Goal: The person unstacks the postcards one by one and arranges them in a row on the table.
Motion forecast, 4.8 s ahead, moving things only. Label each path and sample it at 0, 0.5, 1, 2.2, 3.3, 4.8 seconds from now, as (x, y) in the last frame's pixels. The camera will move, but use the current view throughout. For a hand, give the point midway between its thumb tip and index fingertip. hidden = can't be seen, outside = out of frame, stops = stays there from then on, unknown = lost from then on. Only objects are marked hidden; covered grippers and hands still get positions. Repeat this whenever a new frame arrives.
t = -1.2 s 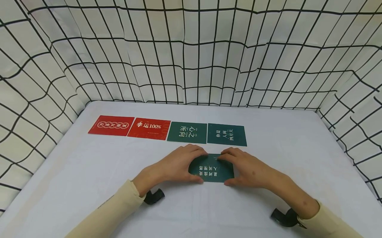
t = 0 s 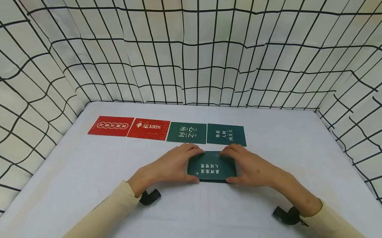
teal postcard with two lines of white characters: (212, 166) (214, 160) (219, 154) (234, 136) (243, 128) (259, 125)
left hand: (195, 167) (197, 160) (200, 156) (211, 138) (220, 130) (234, 122)
right hand: (215, 167) (218, 161) (225, 150) (245, 130) (256, 126) (270, 126)

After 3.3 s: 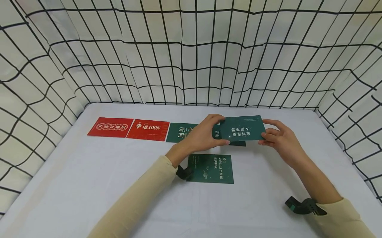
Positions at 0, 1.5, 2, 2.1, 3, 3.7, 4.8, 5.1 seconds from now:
teal postcard with two lines of white characters: (242, 128) (258, 124) (261, 126) (261, 127) (264, 132) (265, 135) stops
left hand: (219, 130) (233, 122) (236, 125) (236, 125) (239, 132) stops
right hand: (255, 126) (269, 125) (271, 126) (272, 127) (273, 133) (275, 134) (275, 134) (272, 130)

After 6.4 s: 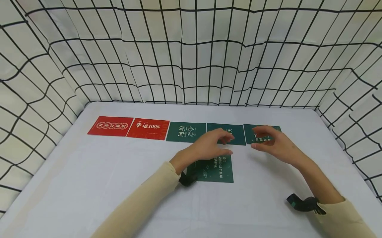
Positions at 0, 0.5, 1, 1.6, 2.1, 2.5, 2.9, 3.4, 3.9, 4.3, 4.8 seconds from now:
green postcard with planet drawing and white text: (210, 167) (210, 167) (210, 167) (210, 167) (209, 168) (208, 169) (209, 169) (210, 161) (217, 152) (230, 144) (248, 142)
left hand: (225, 145) (215, 150) (201, 154) (192, 163) (192, 166) (192, 167) (193, 166) (194, 159) (200, 152) (212, 143) (229, 141)
right hand: (245, 138) (229, 157) (227, 171) (221, 172) (214, 170) (214, 171) (214, 170) (218, 158) (232, 153) (248, 144) (263, 146)

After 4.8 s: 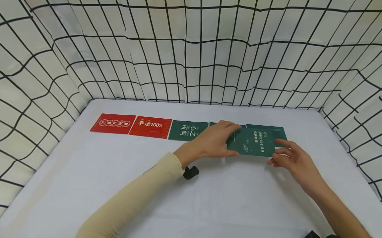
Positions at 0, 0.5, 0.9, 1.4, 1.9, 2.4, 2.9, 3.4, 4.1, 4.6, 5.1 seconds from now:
green postcard with planet drawing and white text: (251, 142) (262, 139) (268, 136) (272, 135) (277, 134) (280, 133) (286, 132) (293, 132) (302, 134) (306, 134) (310, 135)
left hand: (232, 141) (242, 138) (247, 135) (248, 134) (251, 133) (253, 133) (259, 133) (264, 133) (274, 135) (275, 133) (280, 136)
right hand: (266, 147) (274, 144) (281, 141) (285, 140) (291, 140) (292, 138) (297, 137) (304, 137) (312, 138) (315, 139) (318, 139)

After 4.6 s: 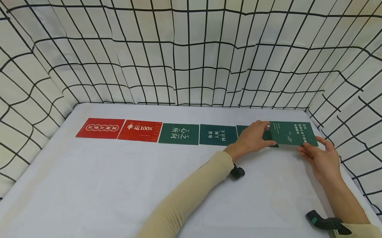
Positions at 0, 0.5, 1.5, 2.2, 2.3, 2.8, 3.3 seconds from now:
left hand: (264, 133) (269, 136) (275, 141) (277, 144) (276, 145) (277, 142) (263, 139)
right hand: (302, 138) (305, 138) (309, 143) (309, 145) (308, 145) (310, 144) (305, 139)

